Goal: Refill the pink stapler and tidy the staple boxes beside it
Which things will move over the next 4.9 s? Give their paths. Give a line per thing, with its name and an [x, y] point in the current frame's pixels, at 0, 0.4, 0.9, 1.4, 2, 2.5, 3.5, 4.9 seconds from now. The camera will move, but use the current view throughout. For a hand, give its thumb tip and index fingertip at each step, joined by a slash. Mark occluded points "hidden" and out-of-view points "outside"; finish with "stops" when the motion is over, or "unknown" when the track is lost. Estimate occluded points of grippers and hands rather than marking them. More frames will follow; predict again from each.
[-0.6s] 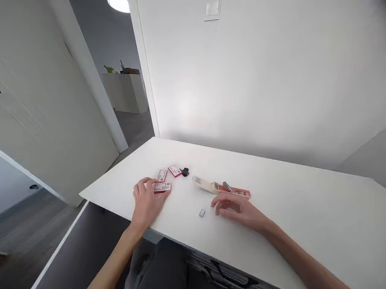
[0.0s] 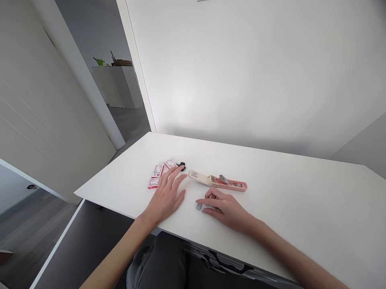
strip of silver staples: [199, 206] [202, 208] [220, 178] [223, 176] [223, 177] [223, 178] hidden hidden
left hand: [182, 189]/[188, 176] [193, 184]/[206, 172] [194, 186]/[205, 177] [195, 189]/[207, 179] [197, 189]/[209, 181] [198, 189]/[209, 181] [200, 188]/[207, 179] [208, 199]/[208, 190]
right hand: [204, 210]/[196, 204] [204, 209]/[202, 207] [224, 182]/[220, 180] [231, 177]/[227, 177] [231, 178]/[226, 178] [231, 178]/[225, 178] [236, 170]/[233, 166] [218, 191]/[214, 181]

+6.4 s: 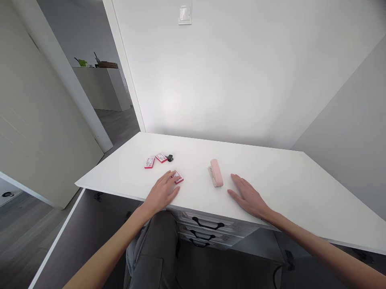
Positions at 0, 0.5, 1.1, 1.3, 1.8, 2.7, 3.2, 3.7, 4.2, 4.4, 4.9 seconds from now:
red and white staple box: [177, 177] [201, 178] [206, 178] [206, 178] [206, 178] [206, 178] [206, 178] [206, 178] [206, 181] stops
red and white staple box: [150, 162] [150, 162] [150, 162] hidden hidden [188, 175] [195, 171] [205, 174] [205, 172] [205, 172] [207, 175]
red and white staple box: [161, 157] [161, 157] [161, 157] [161, 157] [161, 156] [199, 175] [206, 174] [205, 180] stops
left hand: [178, 187]/[181, 179] [200, 184]/[205, 173] [181, 171]/[181, 162] [163, 166]/[158, 157] [165, 161]/[158, 152] [201, 183]/[197, 159] [208, 182]/[203, 152] [209, 189]/[204, 156] [207, 186]/[203, 160] [206, 184]/[202, 158] [206, 186]/[202, 162]
right hand: [230, 191]/[230, 174] [218, 191]/[215, 174] [219, 191]/[216, 175] [223, 183]/[220, 171] [224, 179]/[221, 169] [221, 185]/[216, 176] [223, 185]/[216, 175] [221, 187]/[215, 176] stops

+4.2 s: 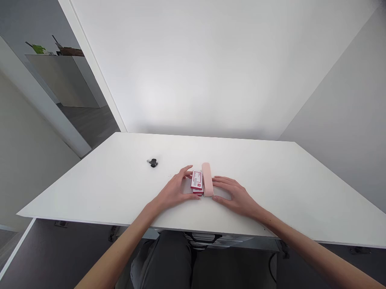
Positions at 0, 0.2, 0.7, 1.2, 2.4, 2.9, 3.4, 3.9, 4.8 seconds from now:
pink stapler: [207, 179] [207, 179] [207, 179] [208, 180] [210, 180] [210, 180] [210, 180] [210, 180] [226, 180]
red and white staple box: [198, 194] [198, 194] [198, 194] [198, 195] [199, 196] [199, 196] [199, 196] [199, 196] [217, 195]
red and white staple box: [197, 180] [196, 180] [198, 182] [198, 183] [200, 183] [200, 183] [200, 183] [200, 183] [218, 183]
red and white staple box: [197, 191] [197, 190] [198, 192] [198, 192] [199, 193] [199, 193] [199, 193] [199, 193] [217, 192]
black binder clip: [153, 163] [153, 163] [153, 163] [153, 163] [172, 166] [199, 171] [199, 171] [199, 171] [209, 173]
left hand: [200, 199]/[193, 166] [199, 197]/[191, 164] [199, 199]/[192, 168] [198, 199]/[190, 168] [165, 173]/[174, 163] [181, 174]/[193, 159] [171, 172]/[178, 161] [145, 173]/[149, 164] [145, 171]/[149, 164]
right hand: [214, 197]/[207, 184] [214, 197]/[207, 184] [214, 197]/[208, 184] [215, 199]/[209, 185] [162, 242]/[158, 213] [162, 241]/[159, 211] [160, 233]/[161, 203] [153, 181]/[167, 169] [186, 176]/[195, 164]

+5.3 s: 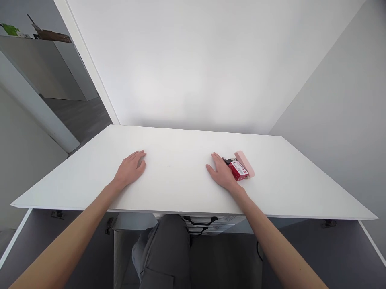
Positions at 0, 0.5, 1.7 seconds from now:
pink stapler: [245, 164] [269, 163] [273, 163]
red and white staple box: [238, 177] [262, 174] [263, 173]
red and white staple box: [239, 169] [263, 166] [265, 166]
red and white staple box: [238, 174] [263, 171] [264, 171]
black binder clip: [227, 161] [252, 159] [255, 159]
left hand: [143, 161]/[145, 154] [143, 160]/[145, 153] [154, 155]/[151, 149]
right hand: [208, 165]/[212, 154] [232, 159]/[235, 151] [208, 157]/[213, 148]

